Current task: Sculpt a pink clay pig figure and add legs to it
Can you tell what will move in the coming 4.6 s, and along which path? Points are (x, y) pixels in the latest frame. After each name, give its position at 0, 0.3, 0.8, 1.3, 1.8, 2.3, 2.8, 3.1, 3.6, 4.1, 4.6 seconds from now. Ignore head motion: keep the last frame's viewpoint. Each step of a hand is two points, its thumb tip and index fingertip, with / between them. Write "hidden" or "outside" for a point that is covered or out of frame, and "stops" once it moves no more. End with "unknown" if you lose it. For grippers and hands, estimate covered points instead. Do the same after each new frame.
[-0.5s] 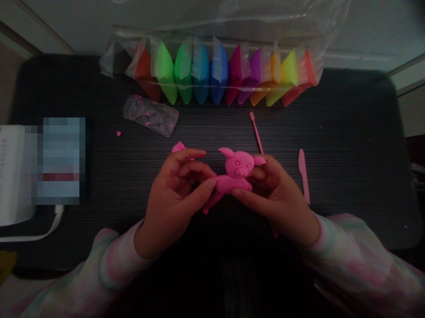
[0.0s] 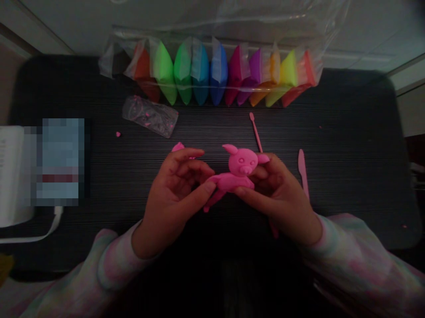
pink clay pig figure: (232, 181) (228, 186) (221, 181) (224, 181) (230, 164) stops
left hand: (215, 185)/(206, 156) (228, 192)/(228, 182) (218, 186)/(215, 172) (223, 191)/(219, 176) (202, 175)/(199, 155) (212, 183)/(223, 175) (216, 178)/(227, 167) (215, 180)/(228, 169) (216, 185)/(225, 180) (217, 192)/(227, 185) (218, 193)/(227, 186)
right hand: (234, 193)/(247, 165) (232, 204)/(241, 173) (246, 192)/(246, 192) (238, 195)/(241, 178) (236, 168)/(246, 158) (245, 175)/(238, 161) (243, 175)/(236, 167) (240, 175)/(235, 168) (239, 177)/(232, 172) (237, 183)/(227, 178) (240, 184)/(228, 178)

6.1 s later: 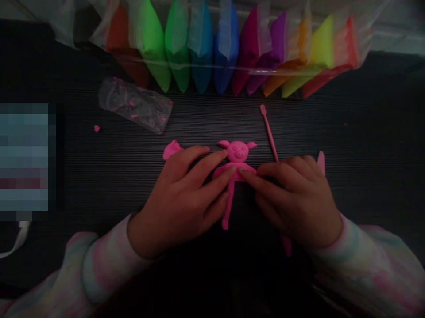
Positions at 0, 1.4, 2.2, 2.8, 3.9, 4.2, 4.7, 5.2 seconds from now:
left hand: (223, 195)/(237, 169) (227, 199)/(236, 166) (224, 199)/(233, 172) (215, 192)/(230, 175) (215, 191)/(231, 182) (215, 191)/(230, 181) (215, 191)/(228, 181) (231, 236)/(211, 237)
right hand: (254, 189)/(239, 173) (247, 190)/(242, 168) (244, 197)/(236, 178) (243, 201)/(233, 185) (230, 226)/(227, 225) (228, 225)/(227, 224) (228, 234)/(230, 225) (283, 213)/(276, 211)

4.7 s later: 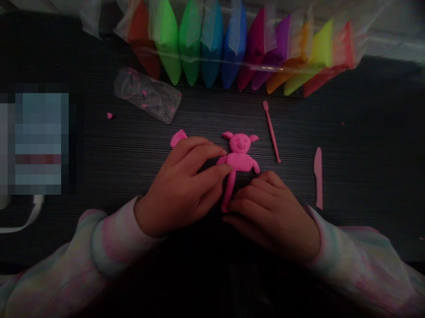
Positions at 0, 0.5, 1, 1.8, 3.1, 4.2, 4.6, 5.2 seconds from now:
pink plastic sculpting knife: (319, 178) (319, 178) (319, 178) (319, 178) (312, 168) (340, 160) (318, 153) (331, 148)
left hand: (218, 178)/(230, 168) (231, 221)/(212, 222) (227, 208)/(217, 216) (223, 213)/(230, 211) (223, 209)/(228, 214) (224, 215)/(229, 210) (232, 168)/(225, 164) unknown
right hand: (228, 217)/(230, 211) (280, 196)/(274, 194) (271, 199)/(264, 198) (276, 191)/(267, 190) (316, 170)/(314, 174) (343, 166)/(341, 157) (329, 160)/(329, 154) unknown

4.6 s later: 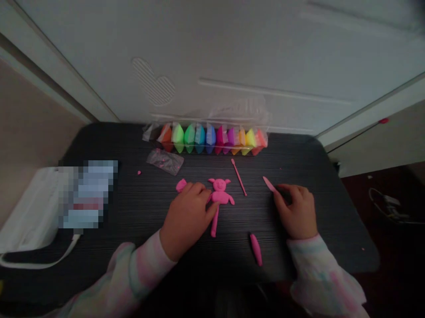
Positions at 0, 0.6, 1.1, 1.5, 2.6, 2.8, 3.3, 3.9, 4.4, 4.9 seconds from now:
pink clay pig figure: (220, 198) (221, 150) (256, 60) (251, 85) (256, 91) (268, 92) (253, 69) (251, 90) (253, 98) (255, 95)
left hand: (216, 201)/(212, 199) (224, 153)/(213, 141) unknown
right hand: (277, 192)/(278, 189) (301, 157)/(293, 143) unknown

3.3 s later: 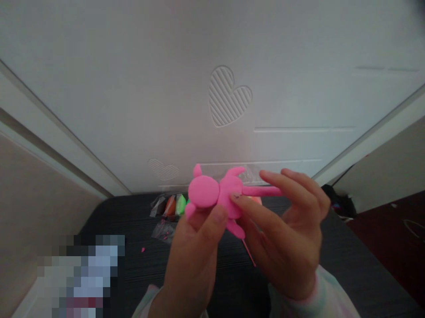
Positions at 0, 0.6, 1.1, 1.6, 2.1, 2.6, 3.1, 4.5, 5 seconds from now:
pink clay pig figure: (230, 196) (231, 208) (234, 210) (235, 208) (237, 207) (235, 207) (233, 206) (231, 185) (212, 228)
left hand: (231, 201)/(237, 197) (224, 214)/(226, 210) (231, 217)/(231, 212) (233, 213)/(236, 210) (236, 212)/(237, 209) (236, 210)/(234, 212) (236, 211)/(232, 216) (219, 210)/(218, 187) (201, 236)/(208, 214)
right hand: (240, 204)/(232, 198) (275, 219)/(268, 203) (253, 211)/(255, 209) (253, 211)/(254, 210) (258, 214)/(257, 205) (256, 220)/(246, 208) (254, 221)/(241, 206) (249, 222)/(247, 213) (247, 250)/(241, 228)

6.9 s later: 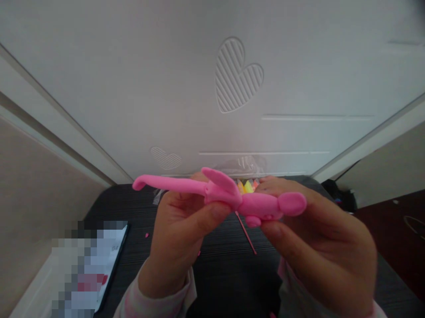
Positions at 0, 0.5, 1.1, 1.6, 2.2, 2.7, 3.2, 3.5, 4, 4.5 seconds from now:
pink clay pig figure: (222, 193) (224, 193) (217, 179) (230, 173) (235, 191) (232, 190) (226, 175) (230, 174) (237, 174) (238, 175)
left hand: (223, 203)/(229, 197) (230, 200)/(234, 191) (221, 175)/(225, 175) (234, 180)/(237, 167) (213, 189)/(211, 173) (223, 190)/(226, 179) (217, 178)/(218, 169) (221, 180)/(221, 170) (229, 181)/(229, 169) (229, 183)/(228, 170)
right hand: (259, 224)/(256, 204) (257, 221)/(254, 198) (246, 204)/(248, 163) (238, 186)/(234, 177) (247, 196)/(246, 200) (247, 195)/(241, 185) (242, 194)/(236, 177) (231, 195)/(226, 191) (236, 189)/(231, 191) (237, 190)/(230, 183)

